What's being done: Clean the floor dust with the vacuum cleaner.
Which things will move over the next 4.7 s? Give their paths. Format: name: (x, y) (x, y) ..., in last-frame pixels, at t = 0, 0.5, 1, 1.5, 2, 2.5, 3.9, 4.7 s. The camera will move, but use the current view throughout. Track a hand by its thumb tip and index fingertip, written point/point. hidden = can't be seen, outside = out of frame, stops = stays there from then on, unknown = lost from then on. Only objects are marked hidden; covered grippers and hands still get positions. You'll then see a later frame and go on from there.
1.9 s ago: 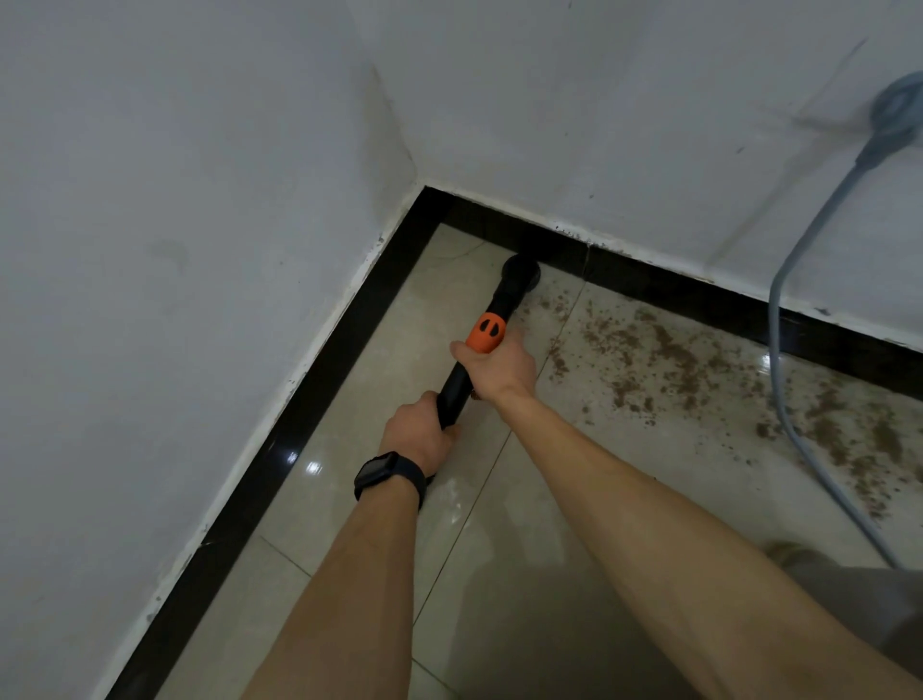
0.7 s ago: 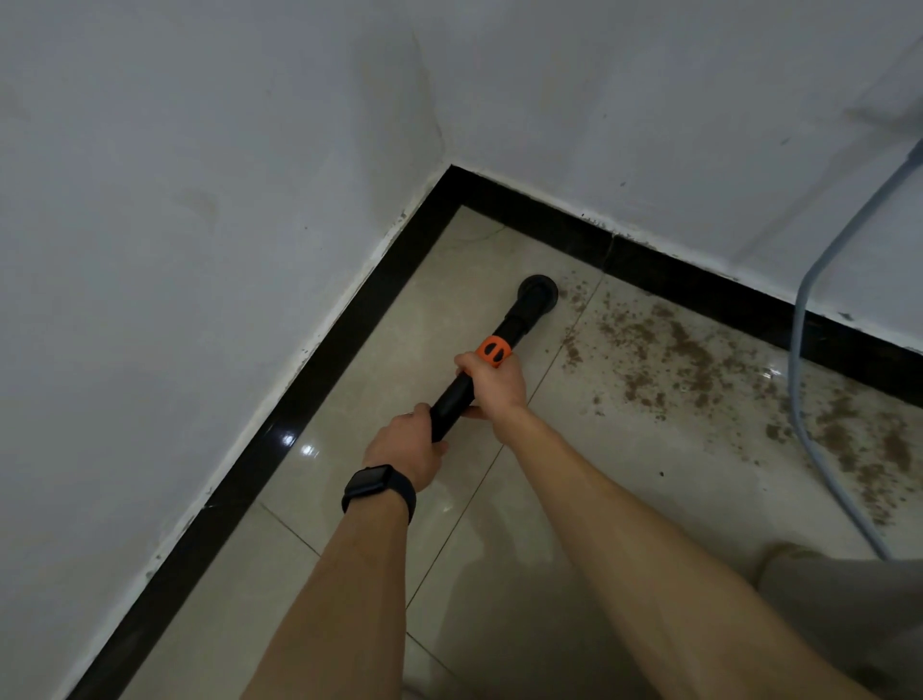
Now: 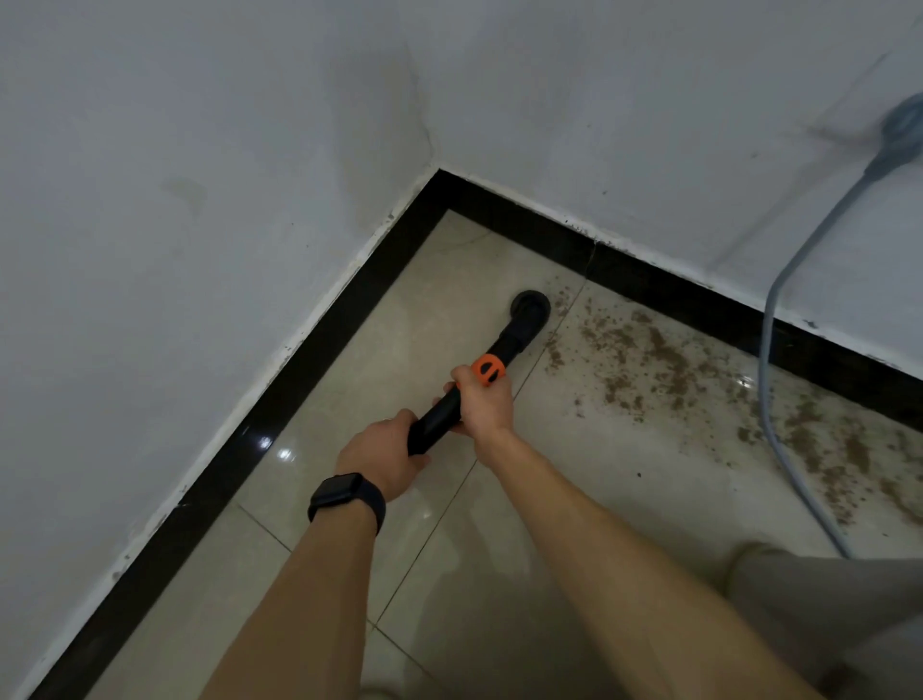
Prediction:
black and orange vacuum wand with brush nozzle and hose: (486, 371) (456, 438) (503, 394) (519, 370) (527, 332) (488, 311) (483, 484) (454, 477)
left hand: (426, 452)/(416, 431) (380, 522)/(382, 493) (436, 483)/(428, 454) (461, 459)/(449, 433) (472, 410)/(464, 387) (446, 392)/(435, 375) (447, 546)/(443, 534) (421, 547)/(409, 542)
right hand: (454, 377)/(465, 378) (413, 432)/(434, 442) (466, 400)/(478, 403) (484, 378)/(491, 378) (495, 337)/(500, 341) (459, 318)/(466, 322) (473, 458)/(480, 460) (466, 424)/(478, 431)

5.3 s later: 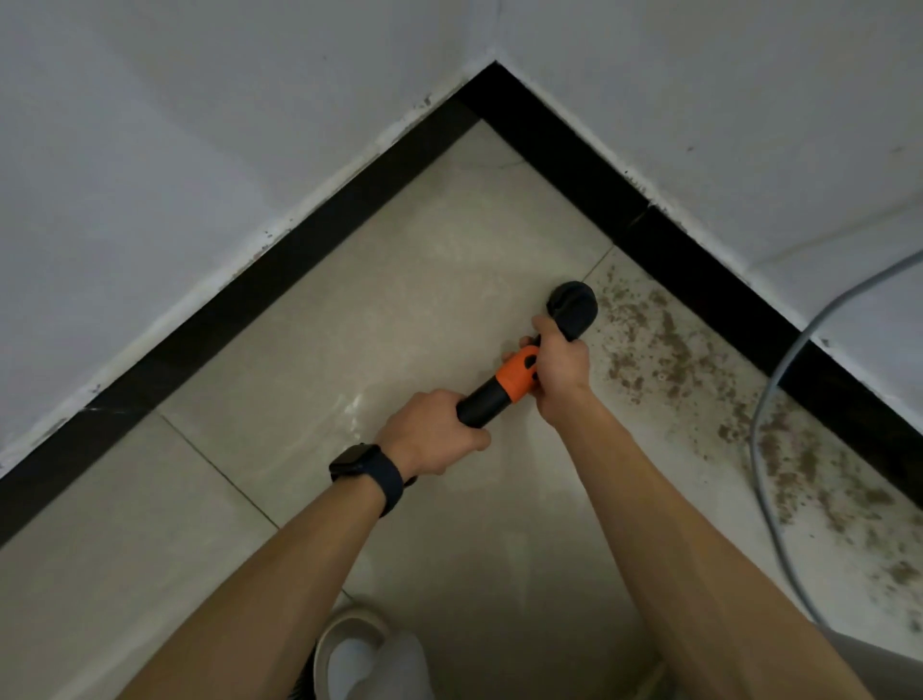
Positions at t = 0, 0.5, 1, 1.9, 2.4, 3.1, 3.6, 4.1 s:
black and orange vacuum wand with brush nozzle and hose: (518, 372) (403, 468) (410, 471) (526, 286) (411, 296) (455, 476) (508, 449) (511, 458)
left hand: (484, 440)/(475, 434) (362, 542)/(343, 537) (368, 546)/(347, 542) (491, 330)/(479, 325) (397, 371)/(383, 368) (394, 522)/(388, 511) (457, 504)/(440, 495) (460, 509)/(444, 500)
right hand: (531, 322)/(531, 330) (438, 404)/(445, 419) (441, 406)/(445, 420) (528, 251)/(524, 262) (397, 264)/(411, 270) (490, 429)/(496, 434) (538, 399)/(539, 410) (541, 406)/(544, 418)

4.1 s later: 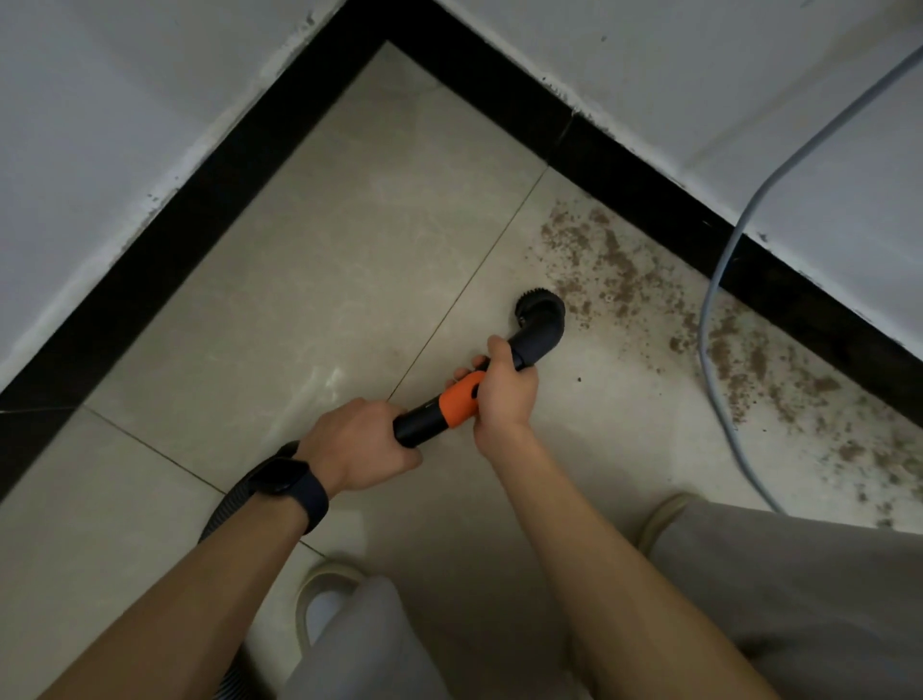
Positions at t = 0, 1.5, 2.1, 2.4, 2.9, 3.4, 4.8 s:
black and orange vacuum wand with brush nozzle and hose: (460, 400) (466, 342) (492, 312) (521, 287) (486, 250) (472, 315) (487, 356)
left hand: (414, 457)/(395, 451) (427, 392)/(422, 356) (461, 350)/(456, 316) (474, 318)/(477, 286) (448, 287)/(441, 257) (426, 355)/(419, 329) (435, 399)/(431, 370)
right hand: (486, 345)/(491, 356) (473, 296)/(490, 304) (500, 277)/(513, 277) (520, 258)/(531, 260) (489, 220)/(497, 221) (483, 269)/(493, 275) (502, 317)/(512, 316)

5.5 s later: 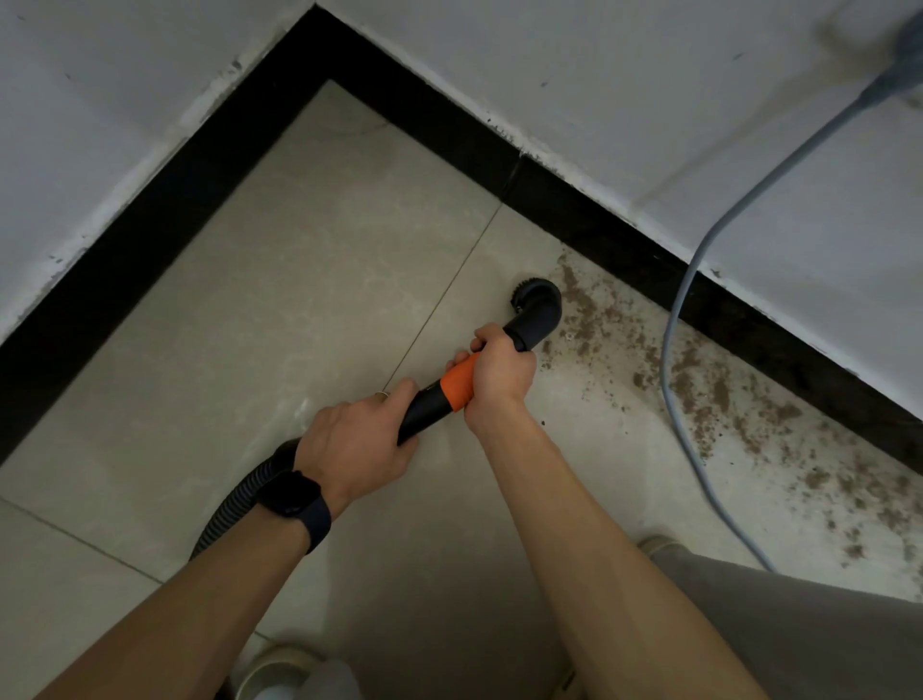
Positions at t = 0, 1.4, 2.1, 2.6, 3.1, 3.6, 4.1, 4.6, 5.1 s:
black and orange vacuum wand with brush nozzle and hose: (460, 382) (429, 287) (408, 471) (456, 476) (449, 439) (479, 407) (497, 372) (538, 345) (481, 316)
left hand: (415, 430)/(404, 404) (385, 337)/(373, 306) (342, 527)/(343, 489) (395, 520)/(403, 486) (394, 496)/(400, 454) (435, 446)/(437, 414) (458, 407)/(459, 374) (496, 367)/(510, 329) (439, 355)/(436, 323)
right hand: (472, 339)/(481, 336) (439, 249)/(441, 248) (431, 427)/(445, 425) (474, 435)/(483, 448) (466, 402)/(478, 414) (499, 365)/(505, 380) (513, 333)/(522, 349) (549, 318)/(558, 325) (486, 286)/(500, 294)

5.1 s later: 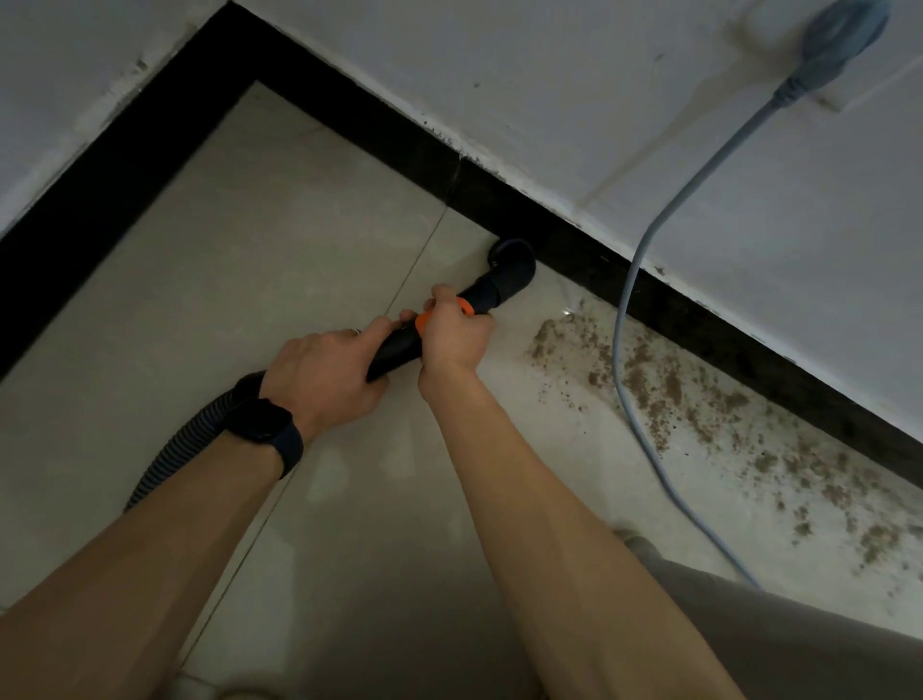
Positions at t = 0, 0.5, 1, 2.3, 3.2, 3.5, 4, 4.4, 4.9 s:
black and orange vacuum wand with brush nozzle and hose: (428, 325) (348, 501) (383, 542) (466, 415) (526, 366) (521, 354) (452, 382) (405, 511) (478, 452)
left hand: (386, 368)/(381, 335) (282, 560)/(281, 525) (310, 602)/(312, 565) (414, 453)/(413, 422) (475, 385)/(478, 355) (469, 373)/(472, 344) (393, 421)/(394, 391) (320, 565)/(337, 521) (424, 487)/(426, 450)
right hand: (432, 293)/(448, 301) (383, 449)/(400, 456) (416, 491)/(432, 500) (482, 376)/(497, 378) (535, 334)/(548, 337) (532, 323)/(543, 326) (468, 343)/(480, 343) (440, 466)/(462, 472) (502, 414)/(519, 419)

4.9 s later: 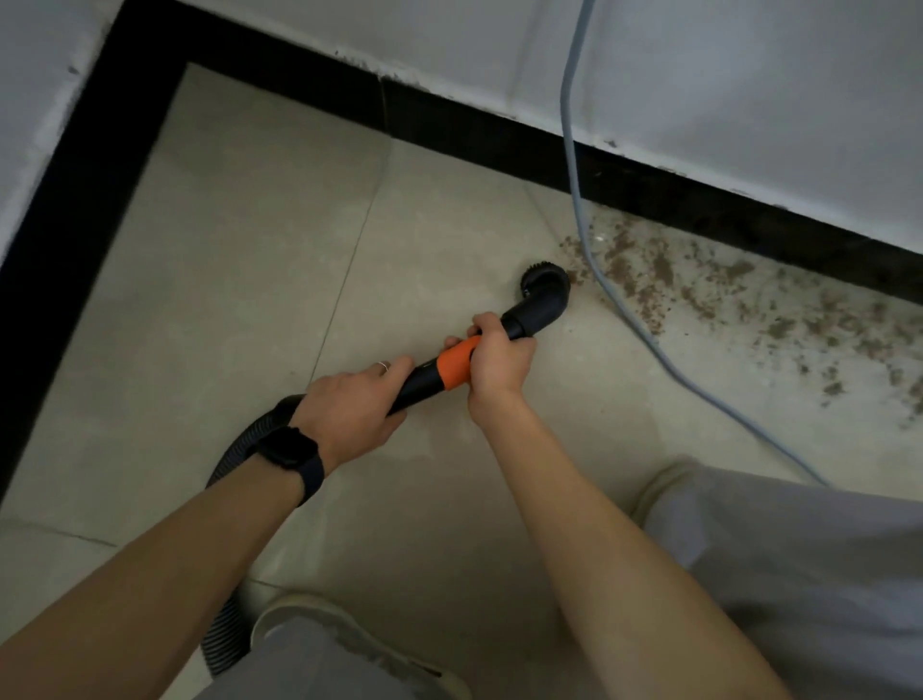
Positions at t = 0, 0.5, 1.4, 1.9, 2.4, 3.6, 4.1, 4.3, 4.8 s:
black and orange vacuum wand with brush nozzle and hose: (457, 362) (497, 330) (501, 266) (402, 375) (445, 415) (513, 337) (553, 299) (557, 284) (513, 290)
left hand: (409, 399)/(406, 367) (451, 367)/(448, 336) (452, 300)/(450, 273) (343, 404)/(344, 380) (378, 446)/(382, 416) (462, 369)/(462, 344) (502, 327)/(502, 302) (507, 312)/(507, 287) (461, 324)/(461, 302)
right hand: (475, 324)/(495, 326) (509, 292)/(526, 294) (512, 235)/(521, 235) (429, 339)/(447, 344) (471, 381)/(486, 387) (532, 300)/(545, 308) (569, 265)/(580, 271) (571, 250)/(580, 255) (534, 254)/(547, 261)

